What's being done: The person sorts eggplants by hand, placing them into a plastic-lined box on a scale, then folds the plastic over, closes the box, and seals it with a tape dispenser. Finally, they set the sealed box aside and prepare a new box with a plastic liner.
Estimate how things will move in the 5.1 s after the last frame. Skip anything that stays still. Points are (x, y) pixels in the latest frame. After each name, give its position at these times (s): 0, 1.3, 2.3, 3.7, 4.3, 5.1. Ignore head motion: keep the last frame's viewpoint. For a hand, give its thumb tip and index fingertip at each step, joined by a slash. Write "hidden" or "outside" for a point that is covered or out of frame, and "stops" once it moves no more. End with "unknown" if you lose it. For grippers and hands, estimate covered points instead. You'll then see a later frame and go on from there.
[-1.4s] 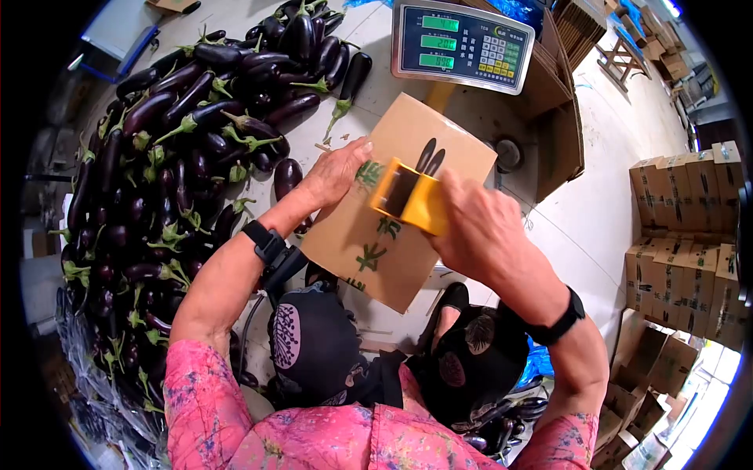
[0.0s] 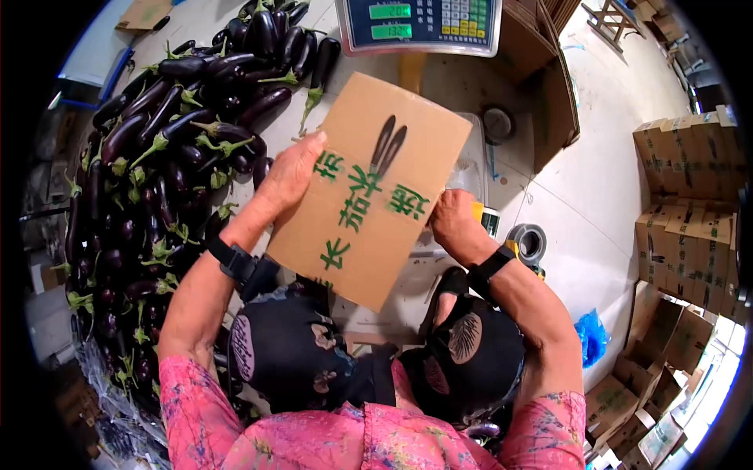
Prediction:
cardboard box with green-printed tape: (369, 190) (375, 224) (410, 226) (410, 226) (410, 226) (418, 222)
yellow tape dispenser: (480, 219) (475, 170) (506, 226) (422, 235) stops
left hand: (320, 131)/(330, 136) (298, 193)/(310, 202) (364, 139)/(387, 138) (251, 169)/(254, 181) (322, 189)/(322, 194) (348, 169)/(345, 157)
right hand: (445, 219)/(443, 209) (483, 159)/(470, 156) (483, 270)/(517, 208) (425, 277)/(458, 236) (426, 269)/(445, 222) (421, 259)/(437, 214)

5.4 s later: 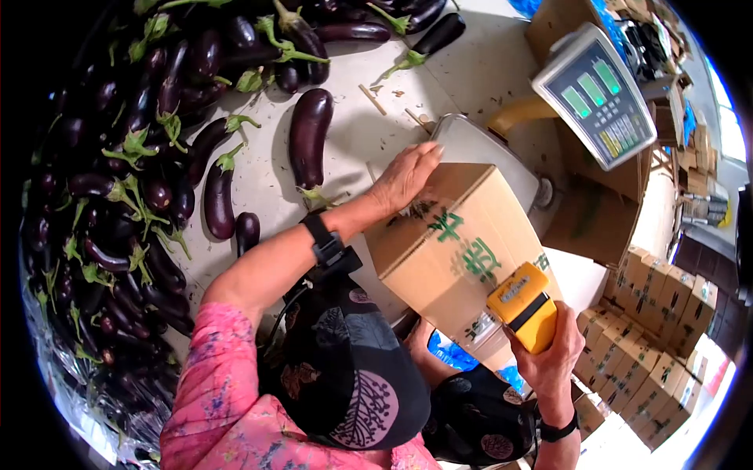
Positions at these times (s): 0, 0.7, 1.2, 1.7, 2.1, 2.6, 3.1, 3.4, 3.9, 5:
cardboard box with green-printed tape: (461, 256) (497, 290) (514, 307) (499, 290) (496, 286) (499, 290) (518, 318) (518, 313) (535, 324) (546, 340)
yellow tape dispenser: (524, 308) (531, 322) (536, 346) (501, 322) (488, 326) (495, 300) hidden hidden hidden hidden
left hand: (442, 168)/(444, 147) (504, 216)/(514, 181) (502, 211)/(516, 181) (494, 167)/(493, 120) (496, 167)/(491, 122) (502, 170)/(496, 120) (495, 203)/(488, 150) (512, 281)/(551, 250) (476, 171)/(485, 156) (583, 273)/(560, 273)
right hand: (511, 331)/(547, 307) (527, 351)/(559, 332) (531, 360)/(551, 347) (491, 327)/(518, 316) (482, 337)/(500, 334) (493, 313)/(501, 306) (546, 311)/(561, 292) (523, 293)/(560, 272) (564, 313)/(579, 289) (516, 364)/(502, 348)

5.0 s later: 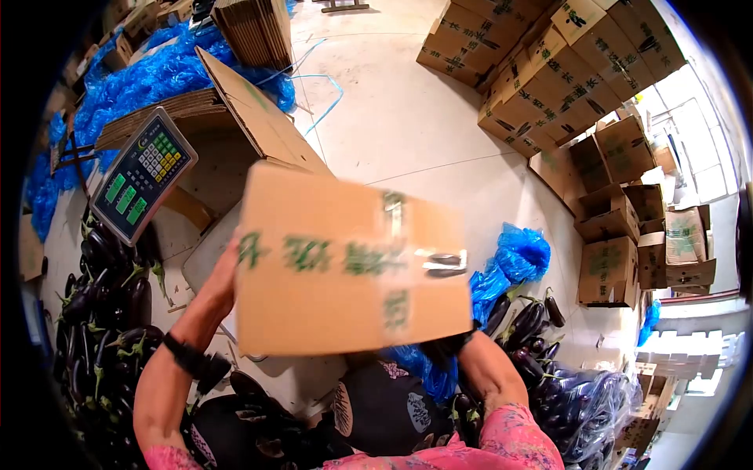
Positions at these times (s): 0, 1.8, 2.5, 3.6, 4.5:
cardboard box with green-printed tape: (351, 264) (312, 280) stops
small dark eggplant: hidden (232, 429) (238, 422) (252, 456) (252, 456)
left hand: (240, 231)/(269, 236) (239, 412)/(243, 408) (254, 431)/(250, 433) outside outside
right hand: (441, 267)/(420, 275) (310, 297)/(313, 289) (264, 325)/(271, 320) (311, 307)/(319, 296) (326, 335)/(335, 324)

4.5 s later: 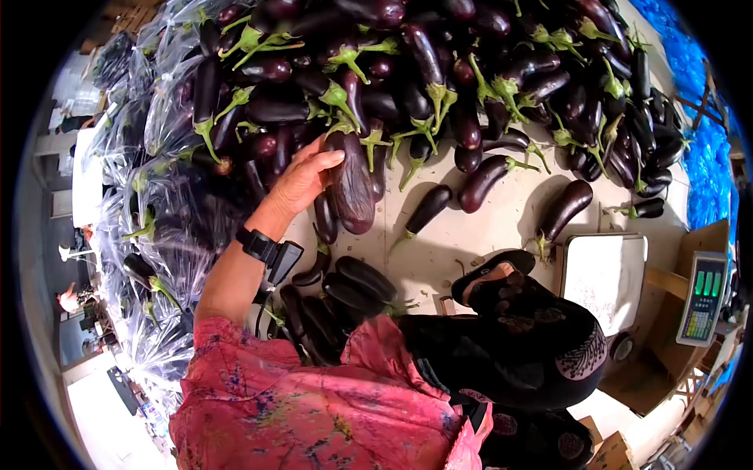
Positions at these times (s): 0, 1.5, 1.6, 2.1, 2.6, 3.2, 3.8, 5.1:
large scarred eggplant: (351, 182) (490, 225) (484, 230) (563, 235) (607, 246) (640, 362) (571, 420) (469, 435)
left hand: (337, 153)/(347, 138) (509, 219)/(511, 197) (497, 240)/(501, 220) (560, 241)/(572, 209) (626, 248)/(631, 225) (667, 384)/(670, 368) (610, 420)/(607, 413) (603, 380)/(611, 375)
right hand: (542, 394)/(540, 394) (521, 428)/(517, 425) (514, 434)/(510, 431) (510, 444)/(506, 439) (601, 416)/(601, 401) (631, 429)/(632, 404) (566, 459)/(561, 449) (463, 463)/(464, 450)

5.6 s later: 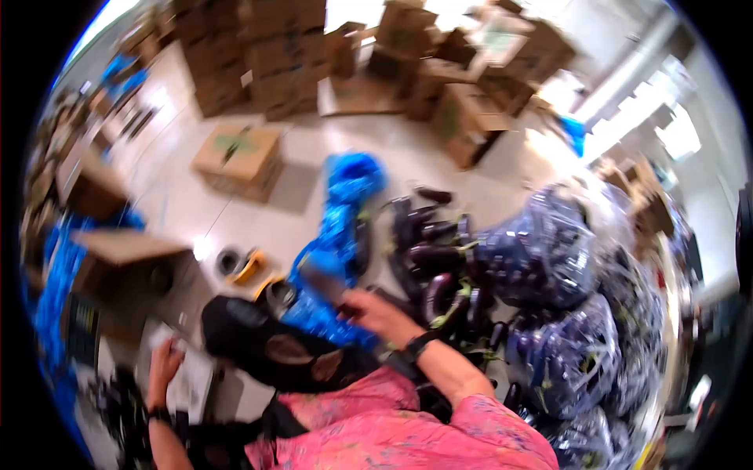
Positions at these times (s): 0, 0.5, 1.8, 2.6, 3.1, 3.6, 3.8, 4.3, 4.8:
large scarred eggplant: (326, 283) (213, 279) hidden hidden hidden hidden hidden hidden hidden
plain folding cardboard box: (129, 249) (129, 249) (129, 235) (149, 240) (114, 342) (151, 391) (145, 378) (148, 393) (145, 392)
left hand: (181, 356)/(178, 339) (170, 339)/(133, 288) (141, 410)/(142, 405) (178, 447)/(177, 442) (160, 462)/(160, 454) (96, 418)/(94, 418) (99, 427)/(92, 422) (126, 443)/(108, 432) (125, 466)/(125, 447)
right hand: (347, 292)/(339, 298) (236, 263)/(229, 266) (111, 272)/(117, 246) (133, 243)/(138, 238) (124, 384)/(120, 371) (142, 428)/(144, 407) (127, 396)/(134, 387) (105, 367)/(100, 354) (154, 423)/(134, 427)

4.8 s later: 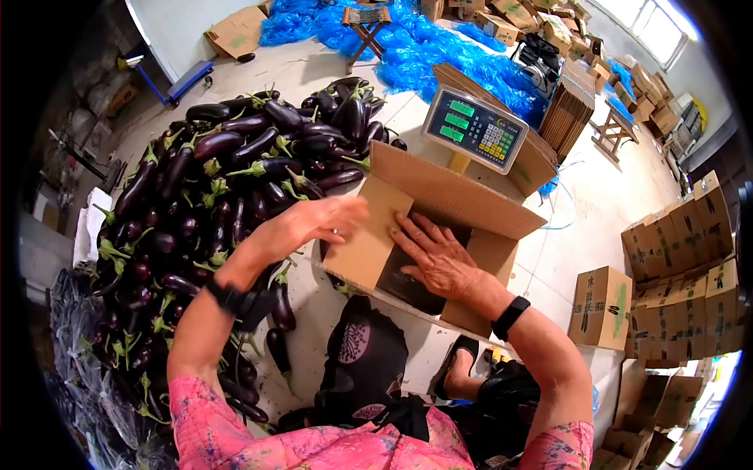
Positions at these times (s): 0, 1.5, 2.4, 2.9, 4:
plain folding cardboard box: (429, 241) (403, 263) (408, 243) (412, 243) (416, 266)
left hand: (350, 224)/(367, 209) (332, 395)/(339, 394) (316, 366)/(325, 369) (372, 180)/(376, 165) (392, 175)/(387, 175)
right hand: (407, 272)/(396, 230) (447, 304)/(454, 246) (462, 278)/(454, 248) (461, 288)/(447, 251) (518, 356)/(523, 360)

